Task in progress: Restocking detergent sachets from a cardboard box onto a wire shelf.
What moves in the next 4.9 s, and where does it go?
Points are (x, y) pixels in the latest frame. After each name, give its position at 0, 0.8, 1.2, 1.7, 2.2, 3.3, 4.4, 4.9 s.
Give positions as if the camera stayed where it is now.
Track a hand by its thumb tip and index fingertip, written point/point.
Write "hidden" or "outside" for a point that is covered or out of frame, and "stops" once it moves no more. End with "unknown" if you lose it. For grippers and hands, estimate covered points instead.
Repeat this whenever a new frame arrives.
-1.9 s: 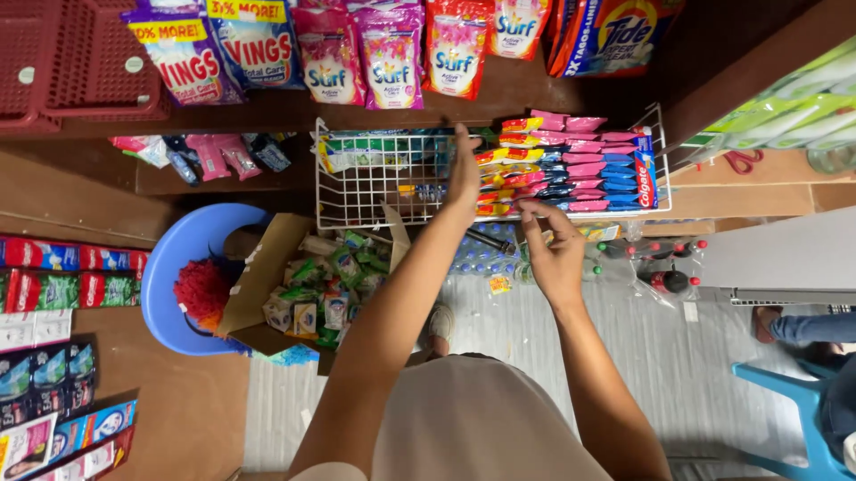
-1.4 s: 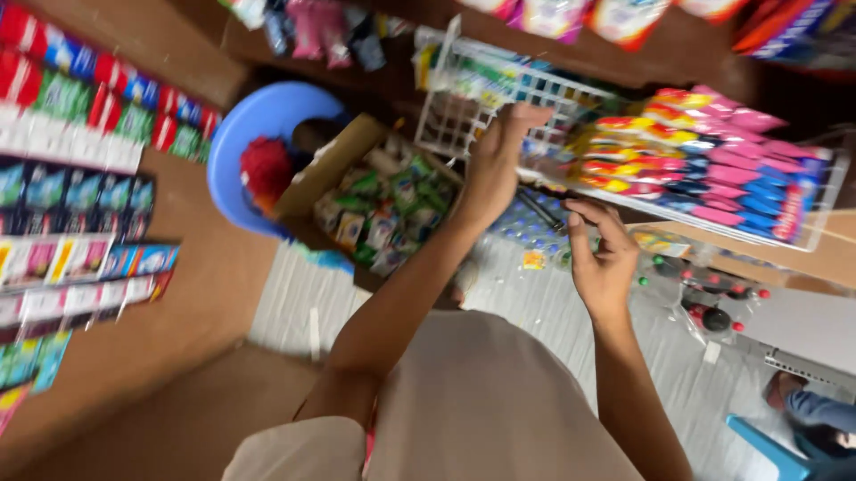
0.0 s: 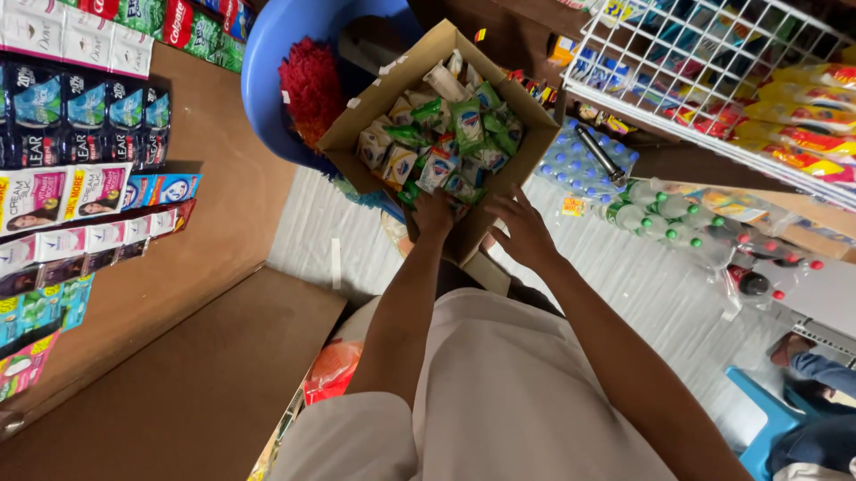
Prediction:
white and blue soap sachet with red edge: hidden hidden hidden (459, 195) (497, 213) (748, 120) (834, 64) (839, 65)
left hand: (446, 203)/(443, 197) (470, 213)/(454, 202) (454, 206)/(447, 200) (466, 185)/(465, 193) (485, 204)/(491, 196) (790, 149)/(780, 112) (848, 79)/outside outside
right hand: (491, 232)/(487, 209) (495, 236)/(490, 217) (495, 239)/(489, 219) (491, 228)/(497, 202) (511, 240)/(512, 237) (762, 244)/(758, 227) outside outside

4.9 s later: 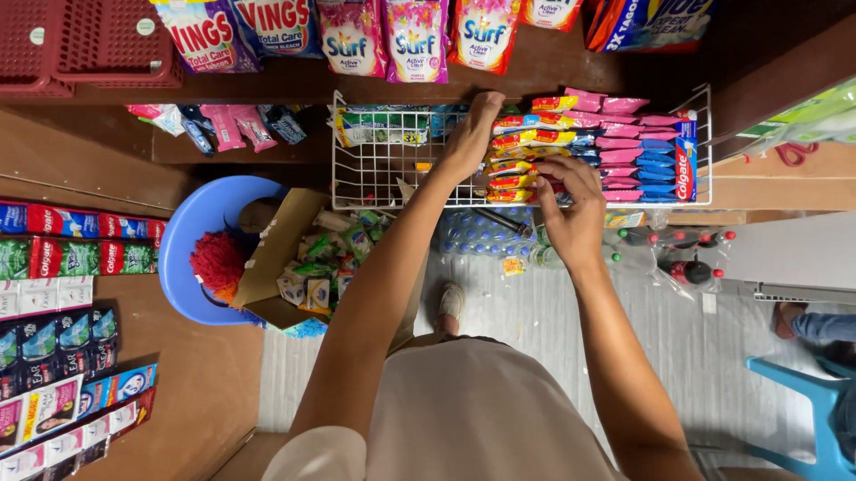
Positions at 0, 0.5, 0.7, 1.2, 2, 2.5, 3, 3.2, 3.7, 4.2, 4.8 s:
white and blue soap sachet with red edge: hidden hidden hidden hidden hidden hidden (366, 291) (383, 283) (419, 273) (436, 254) (445, 246)
left hand: (492, 97)/(501, 96) (359, 165)/(380, 176) (285, 223)/(302, 230) (355, 303)/(341, 292) (379, 303)/(365, 310) (378, 313)/(377, 320) (376, 306)/(366, 282) (401, 297)/(375, 269) (406, 275)/(417, 252) (428, 287)/(433, 257) (413, 262)/(423, 247)
right hand: (540, 182)/(542, 169) (462, 222)/(461, 213) (401, 258)/(397, 250) (362, 293)/(358, 288) (365, 295)/(360, 290) (374, 294)/(370, 287) (378, 287)/(371, 271) (394, 272)/(388, 271) (471, 231)/(458, 230) (454, 239)/(454, 241) (453, 259)/(452, 243)

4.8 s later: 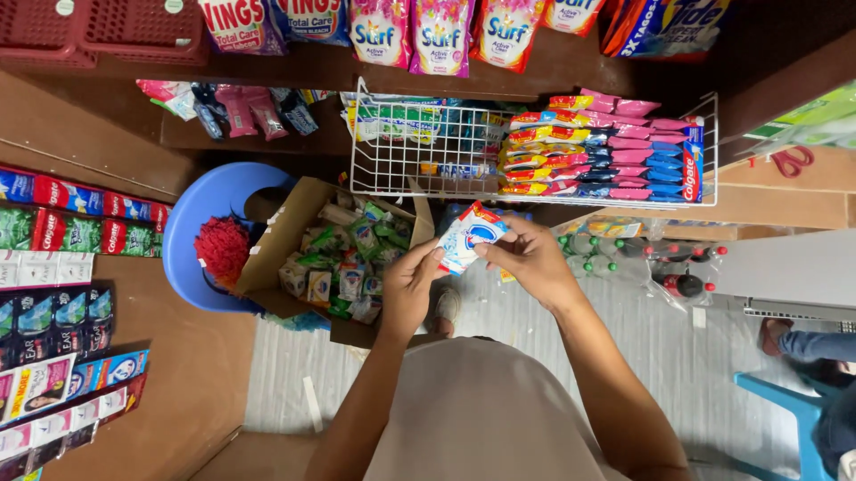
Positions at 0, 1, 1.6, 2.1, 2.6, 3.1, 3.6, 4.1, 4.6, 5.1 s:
white and blue soap sachet with red edge: (469, 238) (480, 231) (542, 138) (537, 86) (529, 102) stops
left hand: (437, 252)/(446, 239) (444, 235)/(444, 232) (478, 162)/(482, 146) (521, 117)/(522, 120) (506, 110)/(501, 112) (507, 122)/(511, 107) (503, 122)/(507, 107) (363, 185)/(359, 179) (327, 266)/(332, 269) (354, 279)/(327, 273)
right hand: (479, 251)/(477, 235) (514, 234)/(493, 229) (569, 152)/(574, 138) (553, 92)/(547, 67) (547, 107)/(540, 88) (538, 104)/(532, 97) (541, 110)/(541, 89) (438, 235)/(430, 212) (375, 292)/(368, 278) (381, 285)/(374, 272)

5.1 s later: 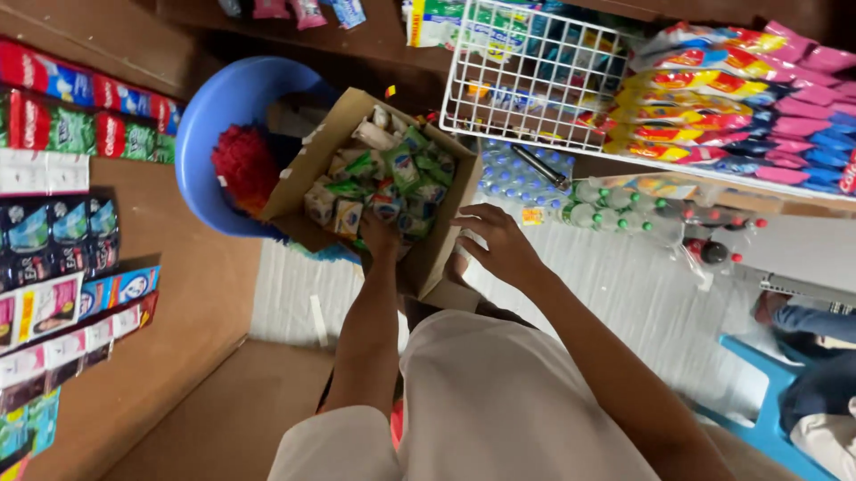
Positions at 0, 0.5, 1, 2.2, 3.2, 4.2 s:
white and blue soap sachet with red edge: (385, 207) (393, 216) (452, 236) (527, 234) (580, 144) (612, 133)
left hand: (396, 216)/(367, 207) (398, 221)/(383, 214) (440, 252)/(433, 242) (506, 239)/(495, 244) (601, 173)/(587, 159) (623, 172)/(647, 122)
right hand: (461, 240)/(454, 224) (461, 242)/(453, 223) (462, 244)/(457, 221) (591, 214)/(556, 218) (633, 154)/(626, 137) (702, 186)/(700, 162)

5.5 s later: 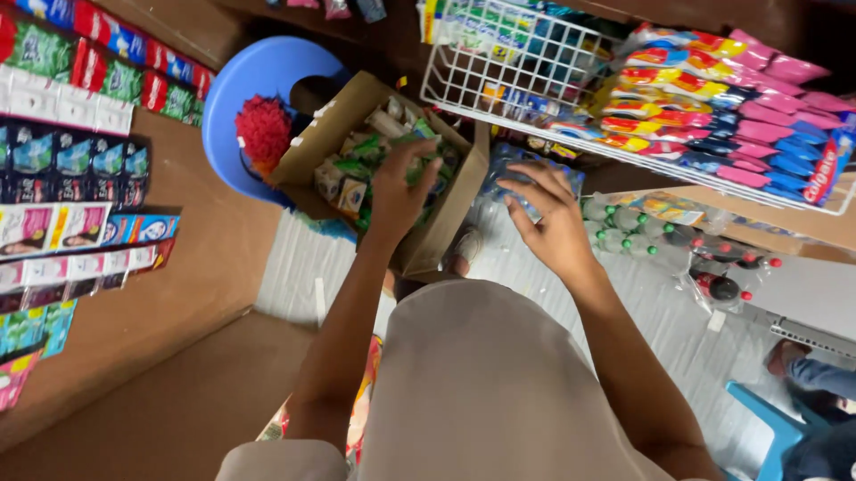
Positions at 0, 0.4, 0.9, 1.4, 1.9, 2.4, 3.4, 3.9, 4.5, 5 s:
white and blue soap sachet with red edge: hidden hidden hidden hidden (417, 225) (509, 199) (596, 109) (583, 108) (586, 113) (603, 108)
left hand: (440, 165)/(435, 147) (400, 224)/(392, 213) (395, 225)/(392, 223) (405, 222)/(395, 221) (410, 224)/(399, 208) (500, 208)/(500, 192) (503, 162)/(511, 148) (571, 120)/(584, 74) (578, 149)/(586, 101) (605, 146)/(639, 94)
right hand: (509, 201)/(504, 185) (435, 228)/(426, 216) (428, 227)/(420, 216) (432, 223)/(423, 211) (446, 222)/(442, 203) (541, 181)/(530, 174) (658, 101)/(655, 102) (615, 118)/(620, 110) (628, 120)/(617, 100) (696, 133)/(685, 98)

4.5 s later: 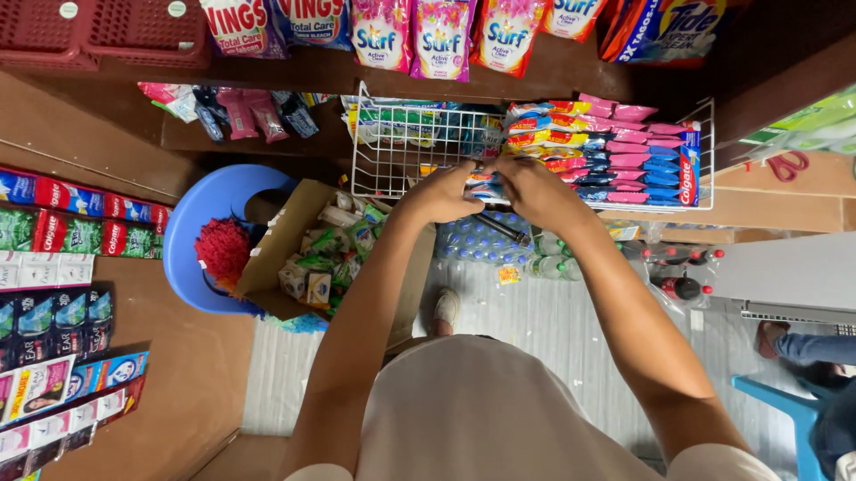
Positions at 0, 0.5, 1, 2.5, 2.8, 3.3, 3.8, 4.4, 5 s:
white and blue soap sachet with red edge: hidden hidden hidden hidden hidden (323, 298) (327, 272) (475, 157) (493, 158)
left hand: (477, 209)/(473, 169) (494, 203)/(507, 157) (505, 188)/(505, 160) (356, 299)/(350, 298) (364, 301)/(357, 308) (324, 302)/(313, 296) (329, 285)/(315, 261) (475, 172)/(468, 152) (486, 167)/(489, 150)
right hand: (501, 182)/(486, 169) (552, 181)/(532, 158) (526, 226)/(511, 209) (378, 307)/(370, 296) (388, 301)/(379, 290) (408, 298)/(402, 286) (414, 289)/(406, 278) (516, 257)/(510, 243) (526, 255)/(520, 241)

